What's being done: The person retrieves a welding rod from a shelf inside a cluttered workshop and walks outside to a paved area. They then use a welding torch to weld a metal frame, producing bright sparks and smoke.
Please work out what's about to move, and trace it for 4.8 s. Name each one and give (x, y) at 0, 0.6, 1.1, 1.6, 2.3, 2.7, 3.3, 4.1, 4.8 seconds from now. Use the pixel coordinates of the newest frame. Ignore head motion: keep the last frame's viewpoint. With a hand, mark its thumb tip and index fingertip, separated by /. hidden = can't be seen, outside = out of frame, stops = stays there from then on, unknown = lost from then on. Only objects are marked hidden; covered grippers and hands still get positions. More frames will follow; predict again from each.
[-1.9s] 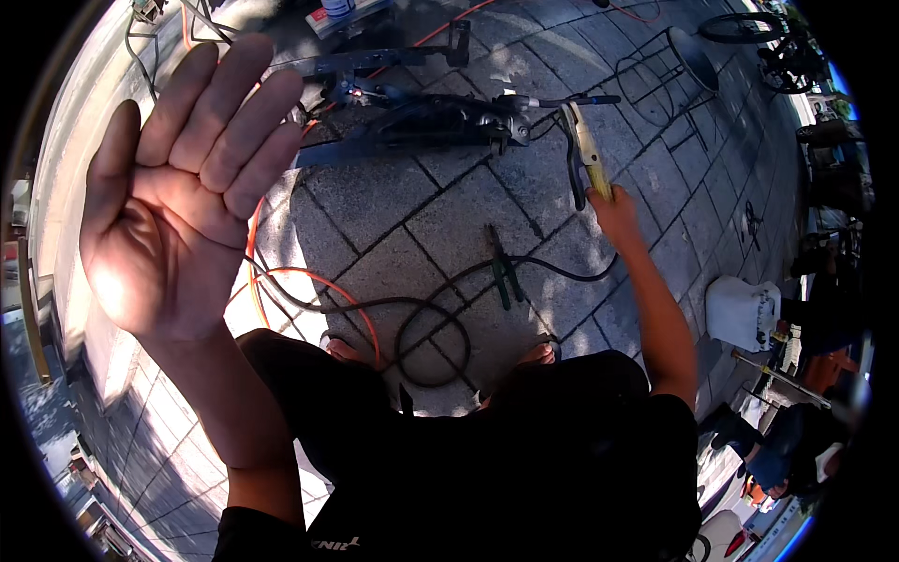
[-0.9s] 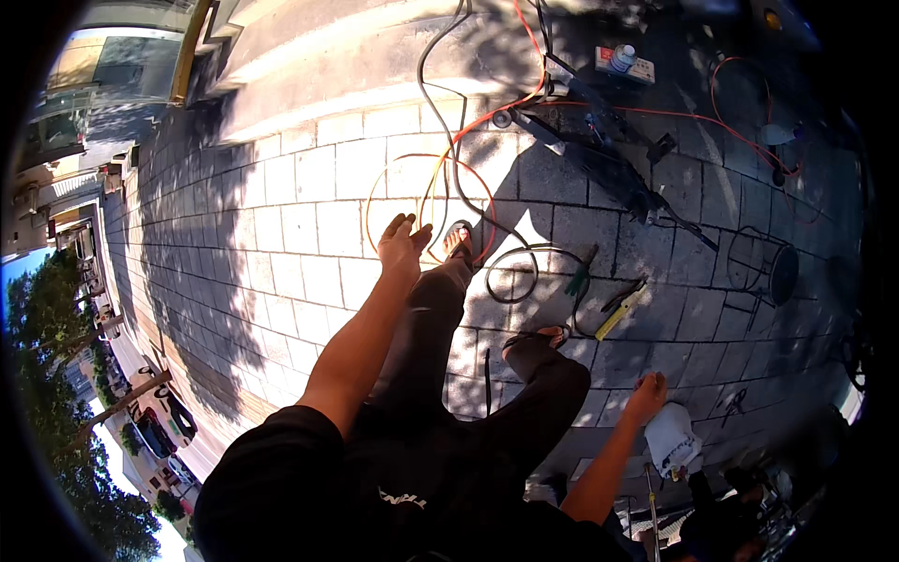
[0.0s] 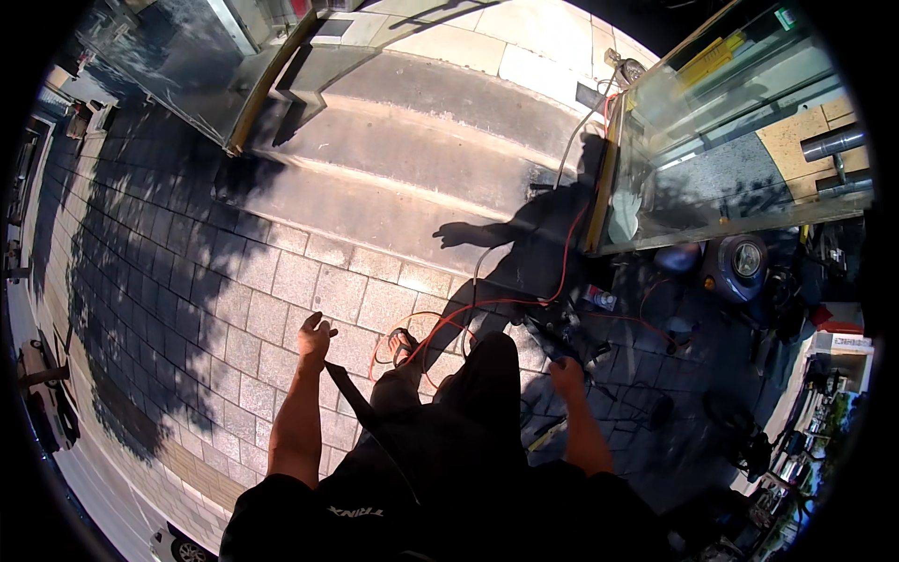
left hand: (326, 324)/(322, 314) (297, 306)/(299, 303) (291, 126)/(293, 125) outside outside outside outside (785, 69)/(786, 75) (803, 160)/(801, 160)
right hand: (551, 365)/(558, 363) (522, 234)/(526, 241) (560, 147)/(568, 169) (542, 103)/(551, 116) (628, 50)/(628, 57) (674, 31)/(673, 38) (731, 41)/(728, 46) (727, 71)/(721, 73) (744, 65)/(740, 64)

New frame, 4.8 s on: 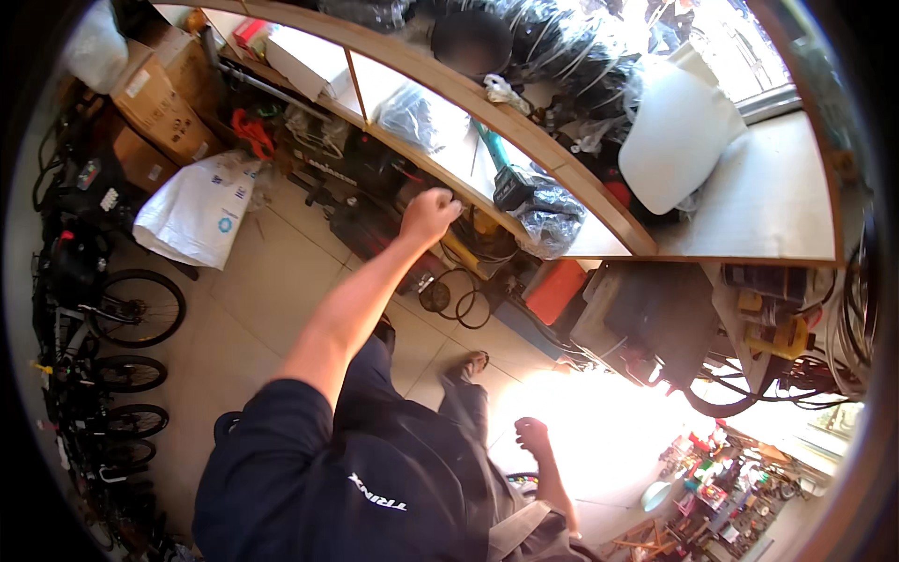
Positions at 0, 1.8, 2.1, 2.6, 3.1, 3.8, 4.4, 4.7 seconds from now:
thin welding rod: hidden (477, 370) (452, 390) (441, 385) (429, 381) (414, 411) (403, 394) (384, 409)
black coiled cable lock: (471, 42) (471, 42) (487, 50) (458, 59) (462, 54) (461, 59) (451, 51) (451, 51)
left hand: (457, 207)/(446, 210) (443, 48)/(419, 57) (444, 22)/(448, 43) (430, 59)/(411, 65) (442, 60)/(422, 66) (455, 72)/(426, 64) (412, 34)/(421, 25) outside
right hand: (516, 424)/(515, 425) (466, 365)/(461, 373) (448, 382)/(444, 389) (450, 372)/(445, 383) (428, 377)/(424, 383) (422, 405)/(414, 408) (403, 385)/(397, 390) (385, 401)/(380, 405)

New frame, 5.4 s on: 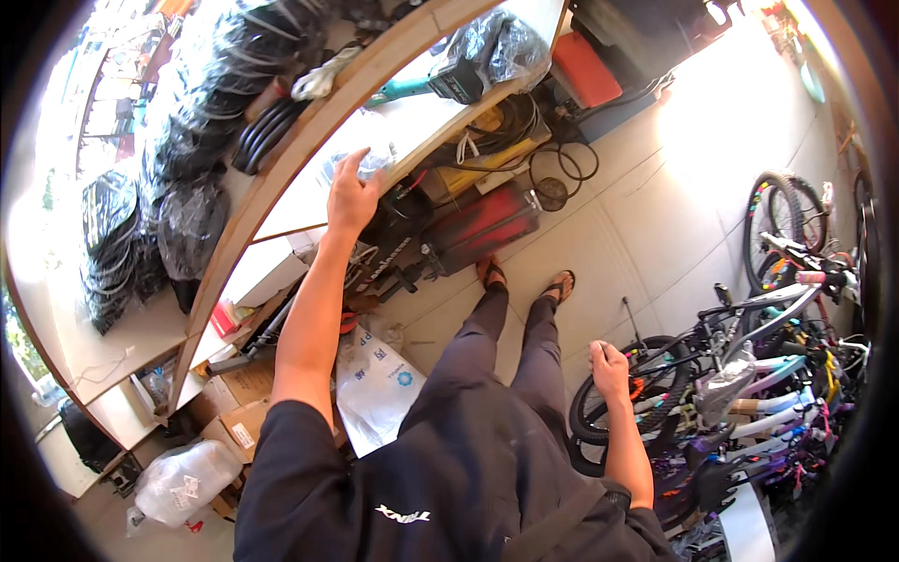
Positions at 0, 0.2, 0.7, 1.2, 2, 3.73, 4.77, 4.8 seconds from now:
left hand: (379, 174)/(370, 151) (379, 162)/(387, 139) (352, 165)/(355, 143) (472, 226)/(469, 211) (587, 221)/(575, 211) (738, 99)/(730, 103) unknown
right hand: (595, 346)/(591, 349) (593, 368)/(588, 371) (603, 365)/(597, 367) (633, 348)/(627, 358) (757, 221)/(746, 222) unknown

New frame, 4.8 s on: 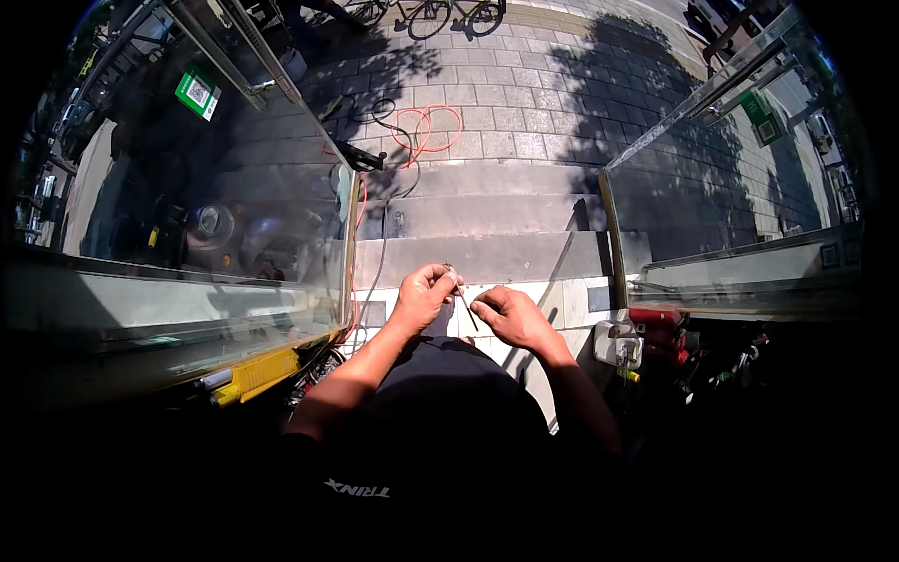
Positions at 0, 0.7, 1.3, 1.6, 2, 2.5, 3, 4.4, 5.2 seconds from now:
thin welding rod: (464, 299) (431, 96) (421, 83) (420, 68) (404, 68) (381, 55) (349, 46) hidden (355, 92)
left hand: (453, 272)/(455, 276) (414, 87)/(414, 91) (408, 79)/(410, 83) (409, 65)/(410, 67) (390, 67)/(392, 68) (370, 59)/(371, 60) (340, 52)/(341, 53) (303, 36)/(304, 36) (353, 97)/(353, 99)
right hand: (476, 305)/(482, 308) (504, 94)/(505, 105) (528, 22)/(520, 28) (506, 10)/(498, 12) outside outside outside outside (343, 80)/(344, 80)

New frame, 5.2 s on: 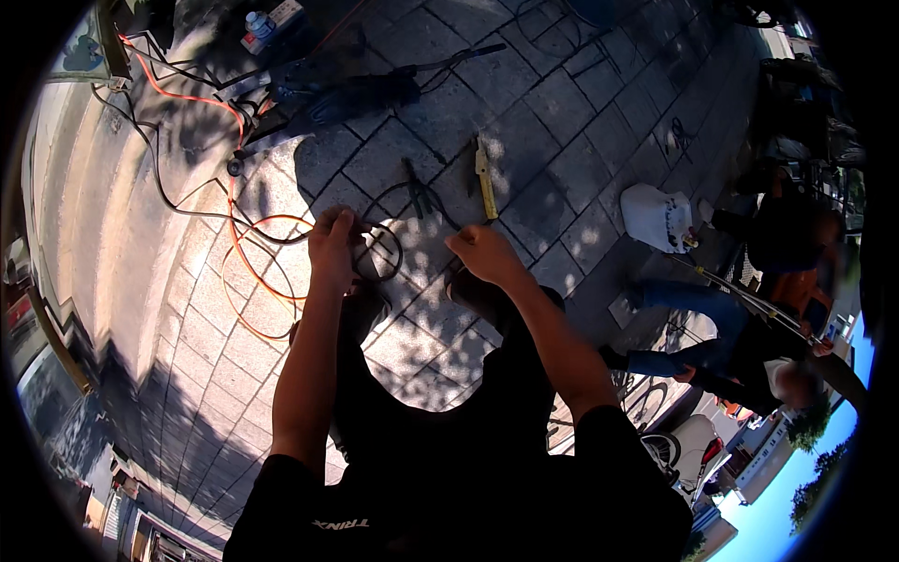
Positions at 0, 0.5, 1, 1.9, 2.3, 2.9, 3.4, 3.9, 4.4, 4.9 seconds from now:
yellow welding electrode holder: (483, 177) (485, 163) (502, 163) (483, 159) (480, 160) (452, 153) (374, 131) (356, 128) (335, 118) (332, 111)
thin welding rod: (362, 232) (407, 166) (426, 152) (439, 119) (442, 121) (374, 110) (319, 105) (310, 108) (293, 105) (293, 99)
left hand: (345, 213)/(348, 210) (391, 146)/(393, 146) (417, 139)/(417, 137) (440, 125)/(441, 123) (424, 118)/(416, 104) (236, 75)/(256, 71) (214, 85)/(234, 69) (199, 100)/(223, 76) (221, 101)/(244, 83) (241, 99)/(264, 85)
right hand: (445, 242)/(458, 246) (465, 188)/(497, 182) (495, 162)/(499, 172) (496, 174)/(484, 171) (491, 174)/(488, 173) (457, 178)/(457, 161) (390, 159)/(394, 145) (389, 141)/(389, 121) (371, 124)/(369, 107) (367, 119)/(368, 102)

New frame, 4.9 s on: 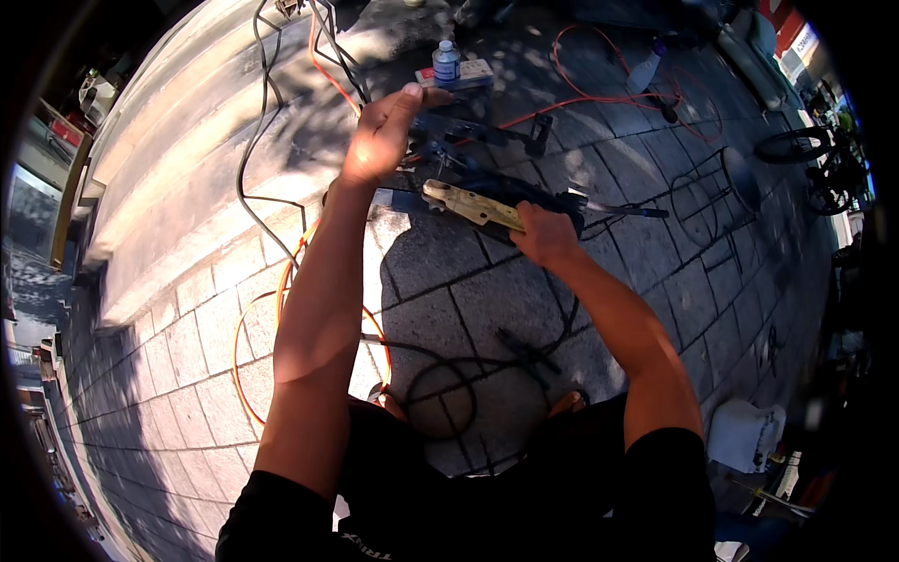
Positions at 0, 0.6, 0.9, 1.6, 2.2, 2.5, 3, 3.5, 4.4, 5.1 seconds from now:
yellow welding electrode holder: (476, 207) (485, 208) (477, 206) (505, 210) (475, 213) (479, 207) (491, 211) (499, 210) (505, 195) (482, 210)
left hand: (413, 86)/(443, 99) (457, 120)/(462, 110) (393, 98)/(405, 85) (500, 165)/(500, 147) (423, 118)/(427, 106) (424, 124)/(429, 110) (471, 152)/(473, 133) (479, 156)/(481, 139) (473, 148)/(473, 130) (439, 133)/(438, 116)

